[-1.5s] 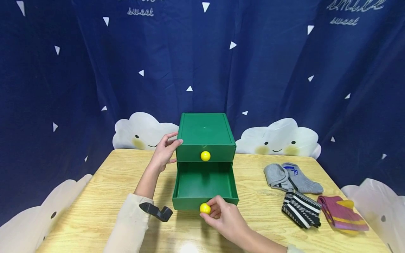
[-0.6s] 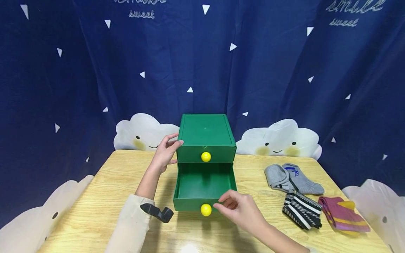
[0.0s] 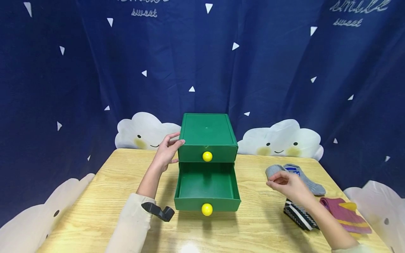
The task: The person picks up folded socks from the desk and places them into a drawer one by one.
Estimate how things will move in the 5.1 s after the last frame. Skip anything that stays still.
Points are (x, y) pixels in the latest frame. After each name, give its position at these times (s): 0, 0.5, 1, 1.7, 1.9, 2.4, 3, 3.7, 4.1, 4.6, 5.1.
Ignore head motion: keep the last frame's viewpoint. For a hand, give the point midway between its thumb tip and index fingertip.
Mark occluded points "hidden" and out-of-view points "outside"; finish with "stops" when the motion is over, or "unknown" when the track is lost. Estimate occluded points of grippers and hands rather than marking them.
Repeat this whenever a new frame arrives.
black and white striped socks: (300, 215) (300, 215) (302, 212) (303, 212) (301, 207) (295, 200) (278, 183) (244, 174) (227, 177) (211, 181) (203, 182)
right hand: (269, 183) (293, 192) (298, 198) (299, 196) (297, 192) (291, 182) (278, 167) (246, 158) (230, 160) (215, 167) (210, 170)

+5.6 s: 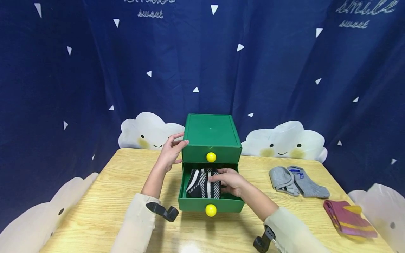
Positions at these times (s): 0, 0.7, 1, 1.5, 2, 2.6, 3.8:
black and white striped socks: (204, 183) (201, 179) (201, 177) (201, 174) stops
right hand: (212, 176) (212, 171) (213, 173) (213, 176) (213, 173) (216, 174) (298, 169)

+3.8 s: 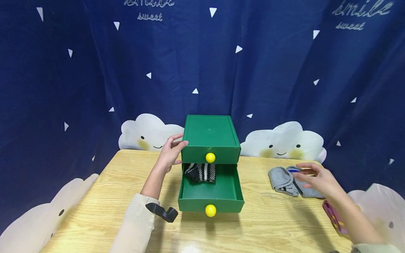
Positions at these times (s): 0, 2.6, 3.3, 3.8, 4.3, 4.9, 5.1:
magenta and yellow socks: (335, 218) hidden (324, 195) (310, 186) (293, 181) (267, 179) (253, 180)

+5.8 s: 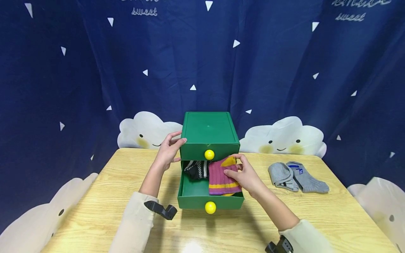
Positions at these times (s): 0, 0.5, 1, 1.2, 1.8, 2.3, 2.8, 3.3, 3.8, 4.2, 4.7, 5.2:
green drawer with yellow knob: (210, 202) (210, 202) (210, 202) (210, 202) (210, 202) (210, 202) (210, 201) (210, 187) (208, 176) (209, 171) stops
magenta and yellow socks: (224, 176) (215, 180) (214, 181) (214, 180) (218, 178) (218, 178) (218, 178) (218, 178) (218, 178) hidden hidden hidden
right hand: (229, 164) (220, 169) (223, 173) (224, 171) (226, 180) (216, 204) (210, 206) (210, 192) (210, 180) (211, 173) (211, 170) (209, 183)

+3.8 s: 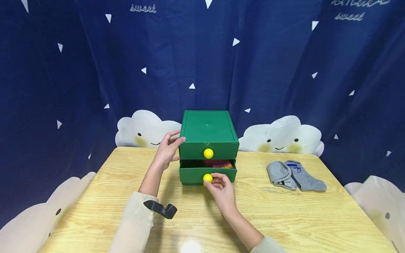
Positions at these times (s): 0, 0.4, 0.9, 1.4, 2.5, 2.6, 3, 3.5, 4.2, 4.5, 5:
green drawer with yellow knob: (208, 175) (208, 170) stops
green drawer with yellow knob: hidden (206, 180) (206, 180) (207, 180) (209, 210) (210, 212) (209, 217) stops
right hand: (210, 179) (210, 172) (210, 169) (207, 182) (210, 217) (210, 220) (213, 223) (249, 189) (291, 180) stops

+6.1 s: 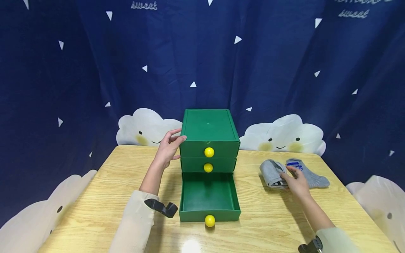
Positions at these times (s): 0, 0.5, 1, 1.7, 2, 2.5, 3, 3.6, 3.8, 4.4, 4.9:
folded gray socks: (274, 174) (267, 172) (255, 179) (228, 189) (214, 191) (203, 192) (199, 186) (197, 183) stops
right hand: (285, 169) (278, 167) (265, 172) (235, 179) (222, 182) (209, 184) (208, 181) (205, 178) (205, 176) (204, 178) (209, 180)

